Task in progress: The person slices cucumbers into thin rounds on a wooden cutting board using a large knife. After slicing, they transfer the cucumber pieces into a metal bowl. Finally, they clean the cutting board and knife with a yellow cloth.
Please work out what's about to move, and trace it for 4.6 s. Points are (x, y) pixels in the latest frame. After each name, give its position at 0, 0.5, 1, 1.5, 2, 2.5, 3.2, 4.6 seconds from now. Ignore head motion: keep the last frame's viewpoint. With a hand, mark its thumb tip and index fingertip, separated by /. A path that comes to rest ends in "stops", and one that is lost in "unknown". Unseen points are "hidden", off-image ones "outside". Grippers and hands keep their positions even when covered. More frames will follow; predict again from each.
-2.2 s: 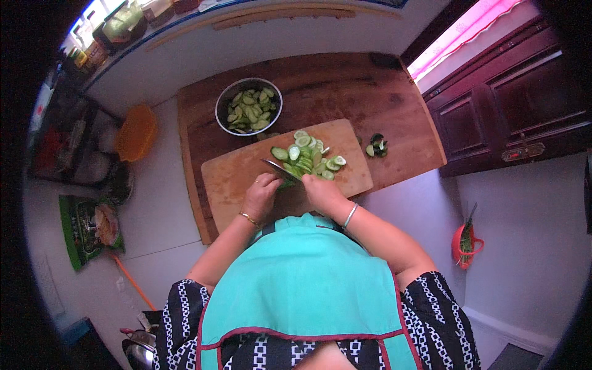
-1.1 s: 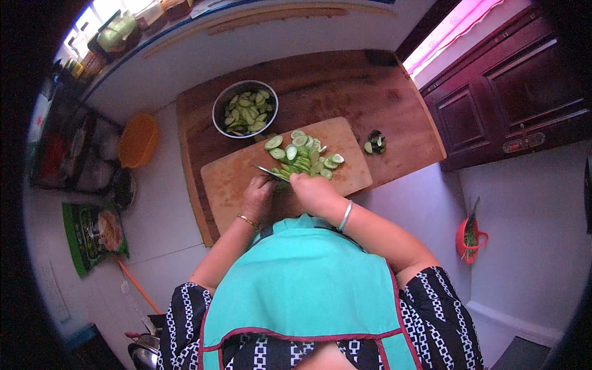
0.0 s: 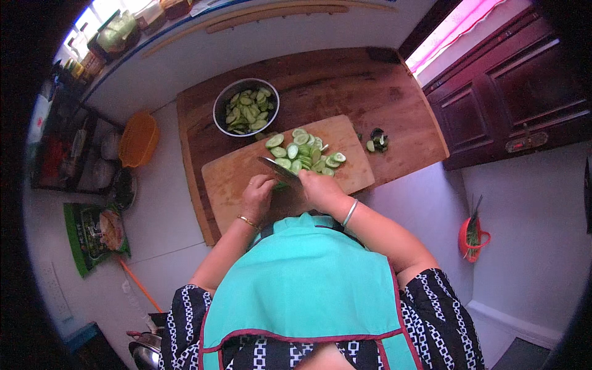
cleaver with wooden handle: (281, 171) (282, 168) (281, 170) (282, 170) (277, 175) (267, 178) stops
left hand: (270, 187)/(274, 182) (267, 187)/(270, 177) (265, 191)/(268, 179) (264, 193)/(264, 182) (265, 191)/(269, 184) (266, 195)/(268, 186) (267, 193)/(268, 188) (269, 203)/(273, 197)

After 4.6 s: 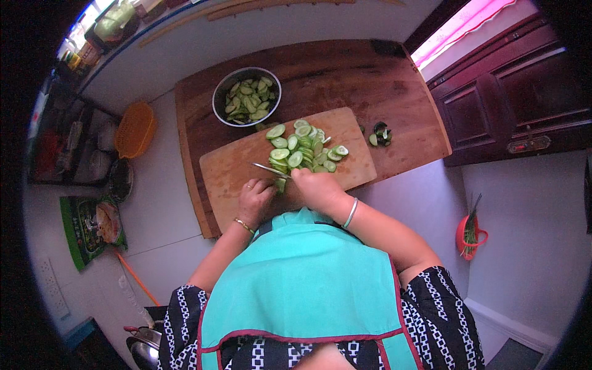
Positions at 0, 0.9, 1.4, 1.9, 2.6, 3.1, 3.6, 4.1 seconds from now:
left hand: (271, 195)/(274, 189) (272, 193)/(273, 188) (265, 185)/(268, 173) (265, 191)/(268, 184) stops

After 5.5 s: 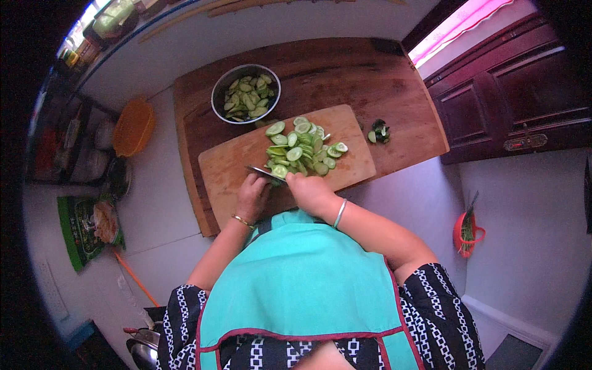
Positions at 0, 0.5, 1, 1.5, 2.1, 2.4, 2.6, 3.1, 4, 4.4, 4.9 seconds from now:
cleaver with wooden handle: (268, 175) (267, 175) (268, 177) (268, 178) (268, 177) (280, 165) (292, 151) (384, 117) (283, 151) (339, 171) (364, 162)
cucumber piece: (275, 182) (271, 183) (272, 185) (269, 186) (265, 186) (263, 186) (268, 165) (366, 134) hidden hidden hidden
left hand: (268, 187)/(268, 181) (268, 188)/(268, 181) (267, 191)/(267, 186) (268, 190)/(266, 185) (267, 191)/(265, 184) (268, 188)/(265, 177) (277, 170)/(270, 156) (367, 142)/(366, 128) (242, 138)/(285, 124) (252, 134)/(267, 126) (278, 162)/(267, 143)
right hand: (299, 187)/(297, 182) (298, 186)/(296, 182) (296, 188)/(296, 184) (298, 189)/(297, 186) (297, 191)/(296, 187) (302, 179)/(306, 170) (309, 165)/(314, 156) (398, 137)/(402, 131) (300, 152)/(298, 164) (354, 179)/(354, 190) (371, 175)/(373, 183)

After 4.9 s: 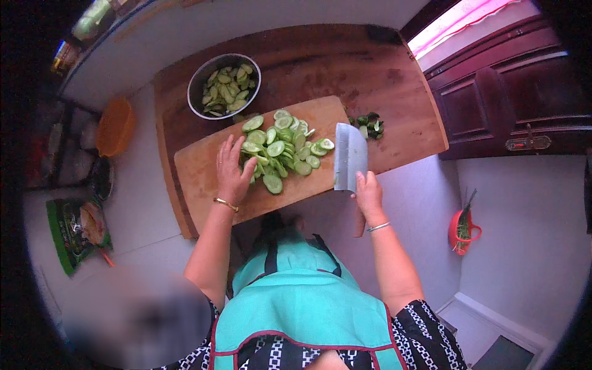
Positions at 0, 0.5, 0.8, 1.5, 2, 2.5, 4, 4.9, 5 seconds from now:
cleaver with wooden handle: (351, 159) (297, 185) (289, 195) (274, 167) (243, 125) (317, 115) (261, 108) (311, 121) (299, 130)
heap of cucumber slices: (274, 153) (273, 159) (269, 159) (252, 128) (234, 87) (228, 89) stops
smaller heap of cucumber slices: (312, 148) (312, 148) (312, 148) (312, 148) (312, 148) (312, 148) (244, 92) hidden hidden
left hand: (255, 160)/(244, 139) (293, 178)/(261, 149) (284, 178)/(260, 156) (270, 147)/(239, 124) (246, 95)/(226, 80) (237, 118)/(232, 105) (263, 105)/(239, 82) (243, 142)/(239, 127) (255, 147)/(249, 127)
right hand: (359, 173)/(361, 182) (296, 192)/(302, 195) (287, 198)/(292, 196) (275, 172)/(280, 168) (253, 130)/(254, 132) (327, 135)/(329, 139) (262, 123)/(264, 125) (320, 134)/(323, 138) (313, 141)/(318, 143)

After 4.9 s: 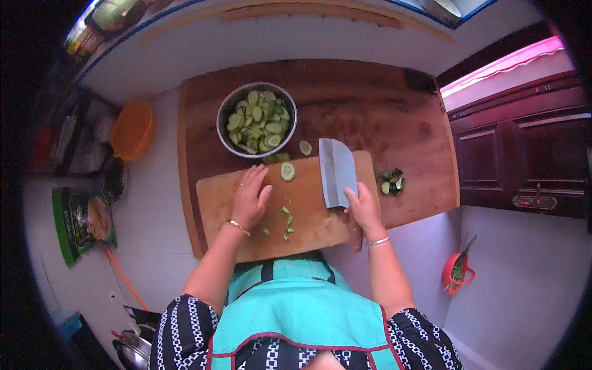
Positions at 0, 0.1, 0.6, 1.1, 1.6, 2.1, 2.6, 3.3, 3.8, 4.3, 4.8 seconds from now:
cleaver with wooden handle: (339, 174) (325, 180) (298, 223) (269, 214) (291, 164) (282, 203) stops
single cucumber slice: (305, 148) (305, 148) (305, 148) (305, 148) (305, 148) (305, 148) (307, 152) (286, 146) (286, 160) hidden hidden
left hand: (269, 184)/(267, 166) (280, 190)/(277, 168) (278, 223)/(269, 206) (275, 219)/(259, 201) (263, 114)/(264, 103) (269, 161)/(267, 157) (267, 164)/(265, 149) (278, 163)/(277, 155) (277, 161)/(276, 153) (247, 157)/(248, 151) (252, 128)/(252, 122)
right hand: (344, 188)/(347, 190) (337, 193)/(341, 193) (313, 234)/(322, 229) (281, 234)/(288, 232) (306, 187)/(309, 187) (295, 175)/(297, 172) (310, 155)/(311, 148) (292, 154)/(294, 143) (292, 159)/(288, 154) (277, 159)/(276, 154) (272, 132)/(267, 123)

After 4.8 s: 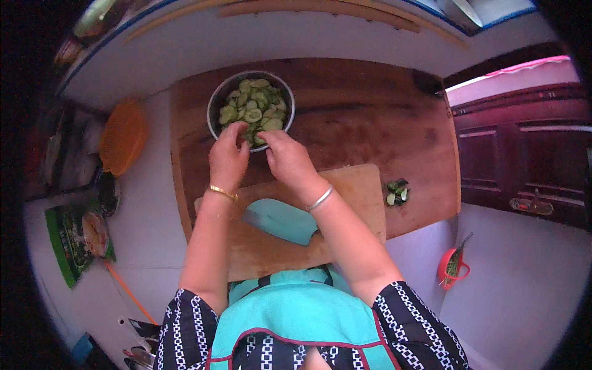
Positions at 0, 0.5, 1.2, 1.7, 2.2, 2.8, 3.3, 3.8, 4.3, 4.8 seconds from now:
cleaver with wooden handle: (282, 221) (282, 221) (290, 219) (396, 173) (424, 181) (408, 182) (396, 188) (415, 246) (403, 238) (390, 213)
pile of cucumber end scraps: (397, 192) (397, 192) (397, 192) (397, 192) (397, 192) (399, 187) (394, 191) (414, 252) (397, 228) hidden
left hand: (248, 142)/(248, 135) (296, 146)/(296, 142) (296, 186)/(296, 180) (390, 201)/(389, 188) (382, 205)/(371, 192) (389, 176)/(377, 164) (394, 189)/(388, 179) (414, 246)/(411, 241) (393, 225)/(385, 217) (363, 212)/(361, 204)
right hand: (271, 148)/(266, 138) (384, 182)/(384, 177) (322, 223)/(320, 207) (402, 206)/(411, 194) (424, 212)/(430, 203) (409, 218)/(416, 207) (398, 230)/(405, 215) (414, 276)/(418, 264) (398, 257)/(401, 250) (390, 227)/(390, 227)

